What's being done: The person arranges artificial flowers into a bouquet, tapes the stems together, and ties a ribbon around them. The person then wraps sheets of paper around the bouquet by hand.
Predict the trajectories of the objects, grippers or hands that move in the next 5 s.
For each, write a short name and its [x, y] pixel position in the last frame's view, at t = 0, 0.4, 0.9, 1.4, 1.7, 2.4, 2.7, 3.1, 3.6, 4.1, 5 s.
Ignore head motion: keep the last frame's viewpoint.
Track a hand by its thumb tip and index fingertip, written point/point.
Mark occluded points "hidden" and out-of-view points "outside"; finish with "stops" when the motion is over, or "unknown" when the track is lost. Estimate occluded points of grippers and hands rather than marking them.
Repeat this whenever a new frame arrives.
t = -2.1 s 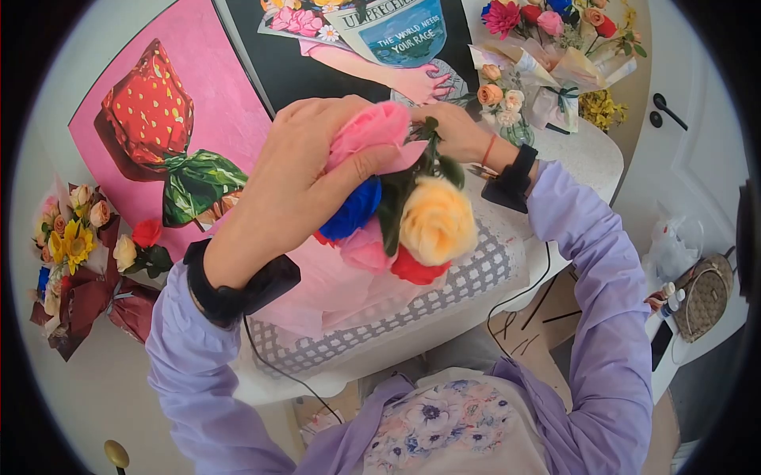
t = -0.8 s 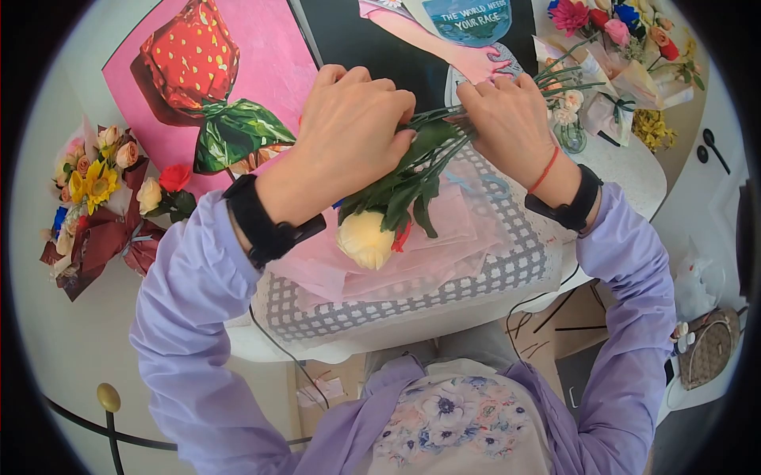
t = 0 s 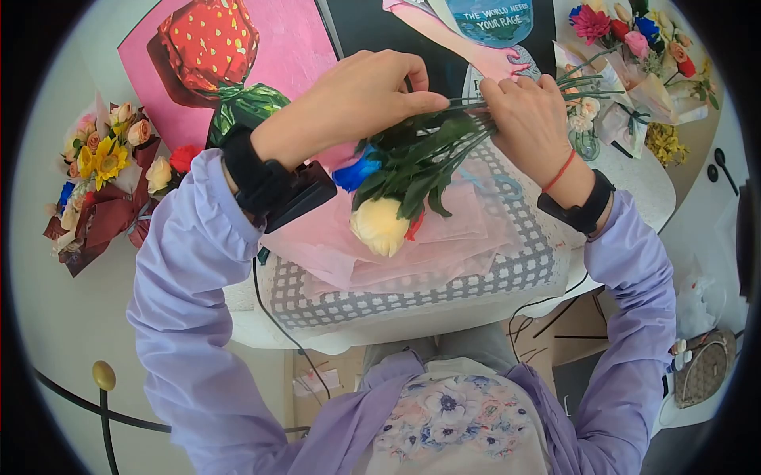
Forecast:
bunch of multicolored artificial roses: [398, 166] [401, 166] [403, 163] [405, 148] [399, 119] [411, 137] [416, 136] [428, 132] [429, 139] [431, 172] [432, 200]
left hand: [429, 97]/[410, 92] [420, 118]/[424, 91] [422, 115]/[425, 92] [419, 93]/[427, 78] [397, 69]/[400, 55] [386, 76]/[395, 69] [395, 79]/[393, 63] [361, 85]/[382, 35] [358, 103]/[376, 85] [399, 106]/[391, 110] [407, 140]/[406, 130]
right hand: [499, 109]/[498, 103] [508, 108]/[504, 98] [505, 112]/[502, 105] [487, 88]/[492, 93] [494, 67]/[493, 68] [492, 82]/[491, 71] [497, 83]/[497, 72] [499, 82]/[506, 75] [497, 83]/[497, 71] [479, 91]/[482, 76] [463, 110]/[459, 78]

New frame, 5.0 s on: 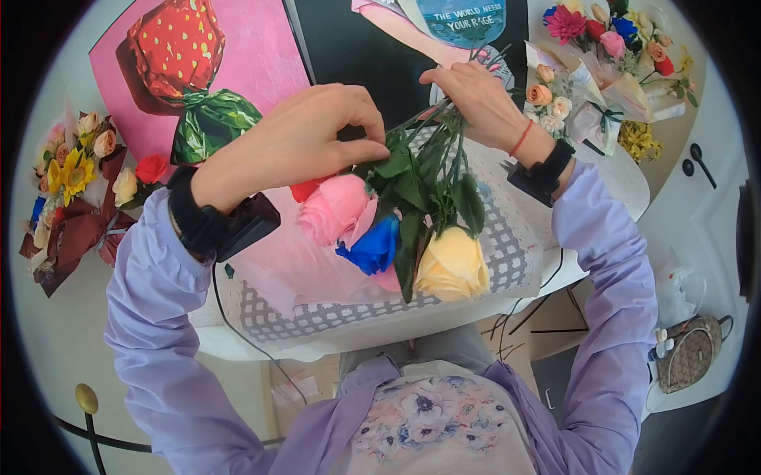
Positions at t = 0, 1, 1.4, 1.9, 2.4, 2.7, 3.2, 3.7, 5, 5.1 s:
bunch of multicolored artificial roses: [398, 208] [375, 211] [384, 208] [423, 191] [502, 123] [495, 118] [481, 149] [466, 81] [462, 90] [448, 88]
left hand: [370, 148]/[369, 137] [372, 138]/[368, 135] [394, 140]/[386, 139] [334, 145]/[405, 132] [419, 132]/[439, 2] [432, 46]/[436, 19] [458, 98]/[473, 69] [257, 12]/outside [426, 138]/[438, 122] [405, 148]/[418, 133]
right hand: [430, 114]/[426, 80] [446, 101]/[422, 77] [443, 94]/[442, 86] [455, 102]/[468, 97] [520, 75]/[509, 60] [515, 85]/[504, 67] [501, 118]/[491, 95] [433, 86]/[419, 62] [507, 167]/[497, 141] [501, 157]/[492, 136]

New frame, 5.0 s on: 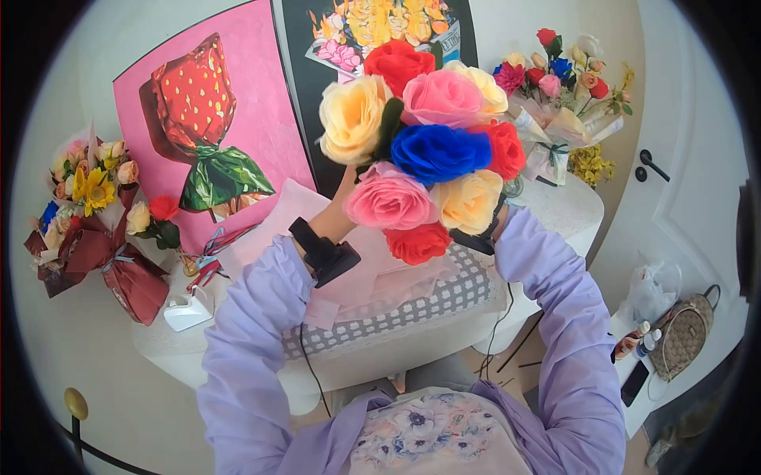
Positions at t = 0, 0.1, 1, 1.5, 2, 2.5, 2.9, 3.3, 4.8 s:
bunch of multicolored artificial roses: [422, 148] [412, 148] [388, 152] [389, 168] [382, 166] [360, 149] [329, 126] [332, 129] [336, 127]
left hand: [398, 189]/[406, 176] [382, 200]/[392, 187] [366, 196]/[372, 188] [357, 207]/[361, 200] [351, 203]/[353, 196] unknown
right hand: [457, 200]/[447, 182] [453, 194]/[445, 179] [440, 184]/[434, 173] [421, 185]/[417, 170] [405, 174]/[403, 155] [398, 138]/[406, 113] [372, 137]/[358, 85] [370, 149]/[346, 91] [383, 128]/[340, 86]

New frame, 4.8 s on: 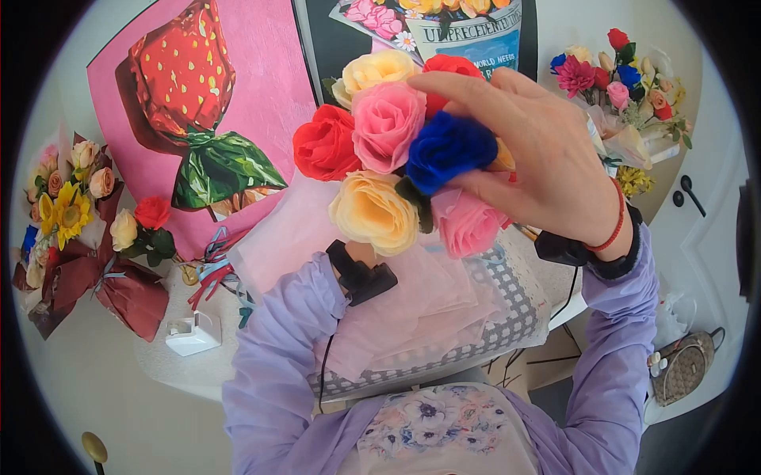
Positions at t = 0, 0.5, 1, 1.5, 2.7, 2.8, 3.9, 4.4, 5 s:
bunch of multicolored artificial roses: [407, 154] [409, 155] [410, 159] hidden [402, 149] [402, 147] [408, 154] [395, 166] [342, 103]
right hand: [479, 162]/[425, 82] [456, 172]/[415, 78] [479, 151]/[423, 63] [550, 121]/[546, 22] [455, 217]/[502, 152] [454, 216]/[503, 152] [467, 229]/[470, 220] [438, 218]/[447, 162] [420, 182]/[412, 161]

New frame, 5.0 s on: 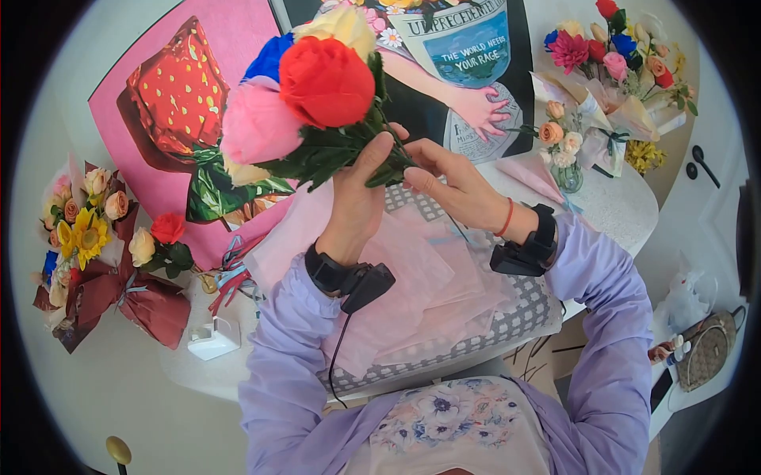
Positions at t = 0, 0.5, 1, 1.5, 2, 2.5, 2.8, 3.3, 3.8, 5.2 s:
bunch of multicolored artificial roses: [321, 109] [324, 104] [323, 107] [309, 101] [350, 128] [451, 190] [450, 215] [435, 180] [359, 88] [340, 20]
left hand: [383, 135]/[383, 121] [383, 135]/[387, 118] [379, 139]/[390, 119] [366, 128]/[369, 112] [371, 163]/[368, 146] [393, 173]/[384, 151] [411, 176]/[403, 151] [381, 211]/[377, 185] [365, 155]/[375, 141] [366, 97]/[319, 60]
right hand: [407, 176]/[400, 156] [399, 164]/[389, 170] [380, 175]/[383, 182] [397, 187]/[404, 143] [409, 198]/[406, 130] [492, 233]/[500, 186] [486, 212]/[497, 169] [472, 204]/[484, 170] [364, 153]/[367, 120] [312, 52]/[318, 27]

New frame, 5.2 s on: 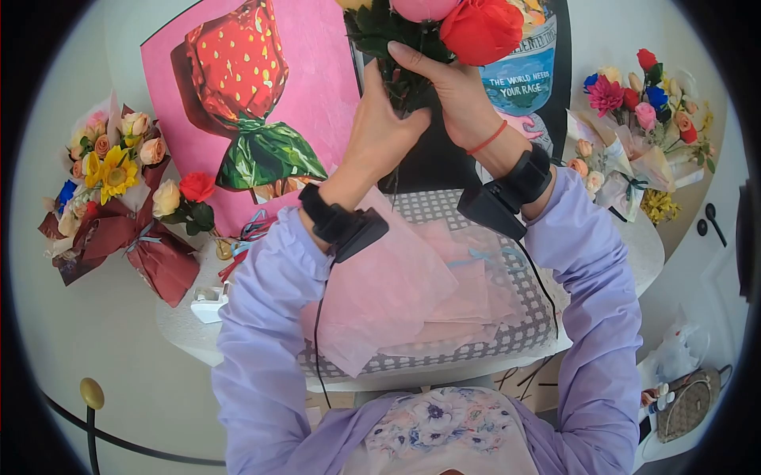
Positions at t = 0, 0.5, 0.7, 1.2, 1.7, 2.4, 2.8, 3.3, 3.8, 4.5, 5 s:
bunch of multicolored artificial roses: [422, 30] [405, 120] [379, 123] [343, 129] hidden hidden [257, 208] [282, 214] [250, 226] [234, 238] [212, 247]
large translucent pink wrapping paper: [369, 279] [369, 279] [369, 279] [369, 279] [369, 279] [345, 280] [336, 286] [421, 202] [398, 234] [348, 270] [348, 270]
left hand: [429, 102]/[392, 60] [414, 81]/[426, 75] unknown
right hand: [397, 52]/[401, 31] [375, 63]/[370, 35] unknown

